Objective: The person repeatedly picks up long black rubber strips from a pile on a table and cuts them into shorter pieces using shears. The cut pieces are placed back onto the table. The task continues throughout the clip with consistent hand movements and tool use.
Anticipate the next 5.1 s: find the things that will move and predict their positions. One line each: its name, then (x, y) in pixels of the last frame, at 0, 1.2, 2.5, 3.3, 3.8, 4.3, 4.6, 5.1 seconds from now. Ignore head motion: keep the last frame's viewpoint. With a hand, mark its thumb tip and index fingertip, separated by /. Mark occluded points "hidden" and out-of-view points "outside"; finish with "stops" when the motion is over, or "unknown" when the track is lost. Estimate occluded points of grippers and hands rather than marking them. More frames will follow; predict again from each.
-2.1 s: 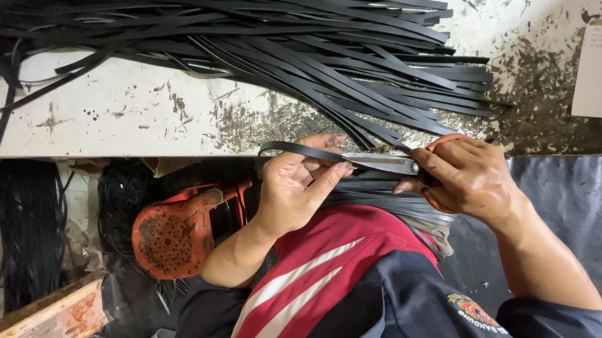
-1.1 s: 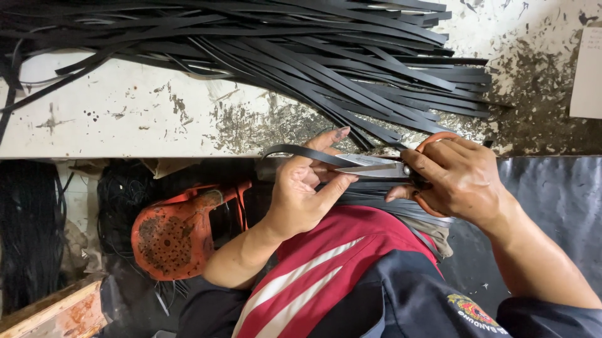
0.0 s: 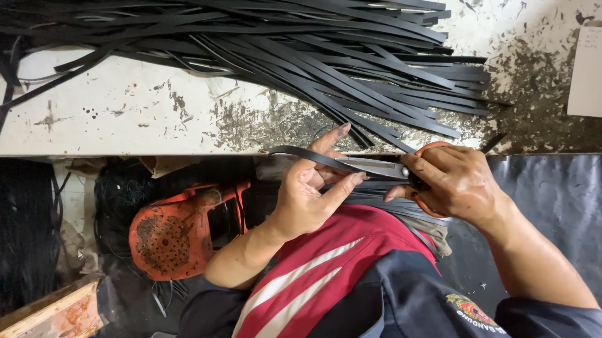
orange-handled shears: (403, 172) (421, 171) (405, 172) (408, 168) (398, 172) (394, 168) (422, 164) (418, 168)
long black rubber strip: (334, 163) (339, 158) (327, 160) (341, 163) (348, 166) (346, 165) (347, 157) (357, 166)
left hand: (358, 182)/(350, 150) (331, 163)/(318, 121) (342, 175)/(332, 140) (351, 174)/(337, 129) (339, 167)/(332, 147) (325, 163)/(318, 149) (299, 159)/(292, 144) (300, 160)/(294, 147)
right hand: (385, 198)/(403, 161) (394, 181)/(396, 178) (387, 191)/(404, 158) (379, 186)/(386, 159) (369, 180)/(369, 172) (366, 179)/(369, 177) (398, 174)/(399, 176) (393, 178)/(394, 175)

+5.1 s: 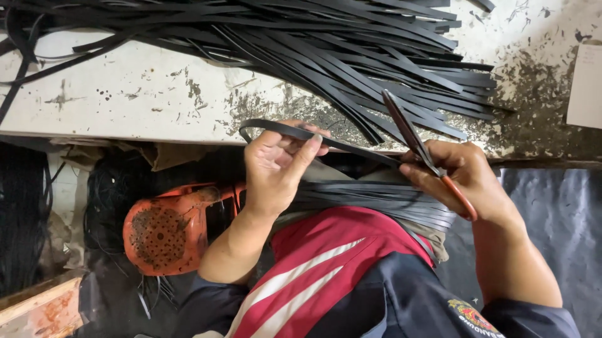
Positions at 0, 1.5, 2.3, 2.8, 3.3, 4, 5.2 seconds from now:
orange-handled shears: (429, 162) (404, 167) (414, 167) (420, 206) (395, 232) (417, 249) (374, 145)
long black rubber strip: (372, 155) (363, 166) (370, 166) (351, 200) (330, 215) (340, 241) hidden
left hand: (319, 144)/(314, 131) (333, 156)/(331, 143) (314, 156)/(313, 146) (226, 182)/(220, 177) (220, 206)/(223, 209) (303, 244)/(311, 239) (255, 50)/(254, 61)
right hand: (404, 171)/(405, 169) (380, 178)/(380, 172) (392, 174)/(399, 178) (401, 213)/(407, 212) (389, 245)/(387, 233) (405, 260)/(409, 248) (355, 153)/(363, 139)

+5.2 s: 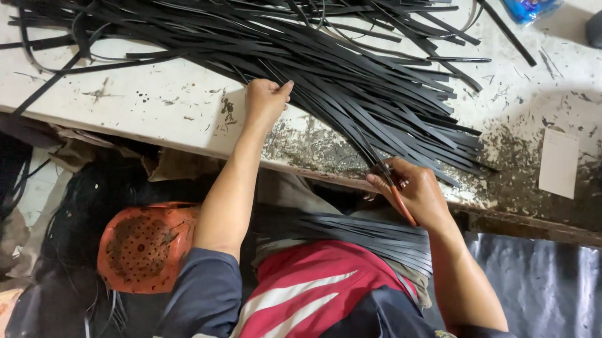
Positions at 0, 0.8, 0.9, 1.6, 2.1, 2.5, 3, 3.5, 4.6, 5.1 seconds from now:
orange-handled shears: (388, 177) (390, 164) (408, 164) (440, 169) (453, 168) (458, 177) (438, 186) (424, 190) (442, 172) (432, 190)
long black rubber strip: (280, 83) (287, 80) (288, 80) (254, 87) (252, 97) (283, 103) (344, 127) (371, 150) (365, 156) (363, 154)
left hand: (290, 84)/(286, 94) (311, 107)/(313, 112) (321, 115)/(322, 117) (385, 146)/(385, 141) (372, 140)/(370, 137) (393, 160)/(393, 154) (394, 163)/(391, 160) (396, 172)/(392, 166) (387, 165)/(385, 159) (352, 144)/(351, 140)
right hand: (370, 182)/(377, 172) (367, 170)/(369, 160) (380, 170)/(385, 163) (412, 167)/(420, 163) (425, 174)/(432, 171) (427, 176)/(434, 169) (421, 192)/(419, 178) (403, 190)/(401, 179) (414, 172)/(440, 153) (415, 198)/(419, 186)

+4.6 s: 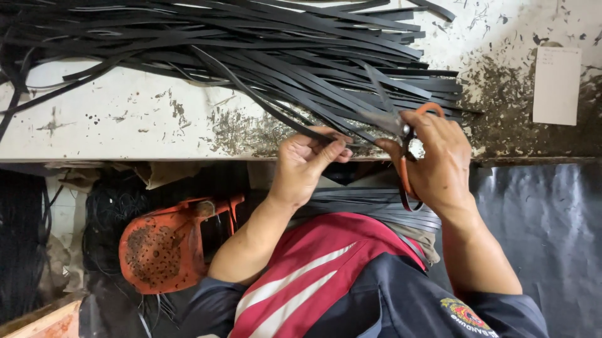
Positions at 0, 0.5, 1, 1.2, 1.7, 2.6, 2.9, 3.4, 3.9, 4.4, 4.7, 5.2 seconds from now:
orange-handled shears: (406, 136) (401, 158) (388, 159) (382, 159) (395, 155) (380, 170) (406, 181) (376, 214) (403, 248) (411, 239) (394, 220) (359, 156)
long black rubber strip: (320, 137) (319, 134) (323, 132) (338, 145) (344, 145) (349, 169) (328, 186) (327, 215) (340, 245) (344, 243) hidden hidden
left hand: (344, 142)/(342, 135) (302, 127)/(303, 122) (300, 123)/(299, 118) (324, 134)/(322, 125) (296, 125)/(294, 115) (345, 177)/(338, 173) (266, 204)/(261, 192) (299, 222)/(296, 222) (309, 271)/(312, 248) (305, 244)/(308, 241) (312, 229)/(315, 214) (265, 85)/(259, 75)
right hand: (377, 142)/(401, 116) (384, 170)/(386, 156) (374, 164)/(374, 153) (366, 162)/(368, 150) (385, 167)/(387, 152) (365, 180)/(364, 168) (390, 190)/(389, 179) (364, 227)/(363, 209) (390, 259)/(391, 244) (407, 257)/(415, 240) (386, 235)/(395, 218) (347, 171)/(354, 153)

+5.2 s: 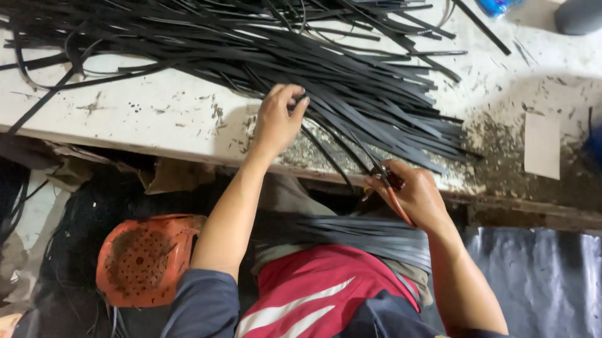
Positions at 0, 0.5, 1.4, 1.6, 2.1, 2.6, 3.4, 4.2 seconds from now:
orange-handled shears: (382, 175) (398, 139) (434, 118) (456, 121) (466, 141) (438, 165) (440, 170) (443, 175)
long black rubber strip: hidden (293, 72) (270, 103) (283, 107) (293, 117) (297, 128) (362, 156) (380, 159)
left hand: (307, 103)/(303, 94) (328, 84)/(323, 78) (388, 124)/(401, 108) (377, 128)/(392, 117) (383, 146)/(392, 141) (373, 154)/(375, 152) (358, 153)/(361, 152) (363, 153)/(366, 151)
right hand: (370, 187)/(377, 172) (379, 142)/(385, 138) (413, 118)/(413, 117) (432, 121)/(434, 119) (433, 134)/(447, 124) (414, 161)/(419, 144) (424, 182)/(424, 169) (426, 183)/(426, 169)

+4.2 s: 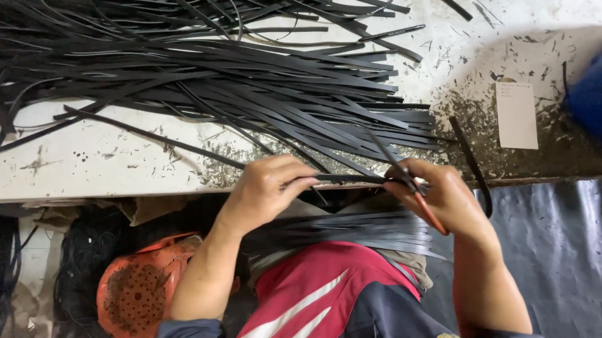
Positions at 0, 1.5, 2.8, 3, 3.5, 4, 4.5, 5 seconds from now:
orange-handled shears: (408, 181) (373, 196) (408, 196) (409, 194) (367, 227) (388, 249) (370, 261) (355, 224)
long black rubber strip: (339, 178) (343, 191) (318, 187) (316, 192) (319, 230) (313, 254) (335, 270) hidden
left hand: (316, 179)/(319, 176) (335, 193)/(335, 191) (269, 196)/(259, 189) (263, 198)/(250, 190) (299, 237)/(301, 230) (260, 259)/(262, 253) (335, 279)/(335, 278) (284, 181)/(279, 183)
right hand: (393, 192)/(390, 177) (358, 203)/(354, 189) (386, 202)/(394, 197) (388, 206)/(393, 198) (350, 243)/(349, 222) (381, 268)/(383, 249) (379, 274)/(377, 269) (352, 243)/(353, 227)

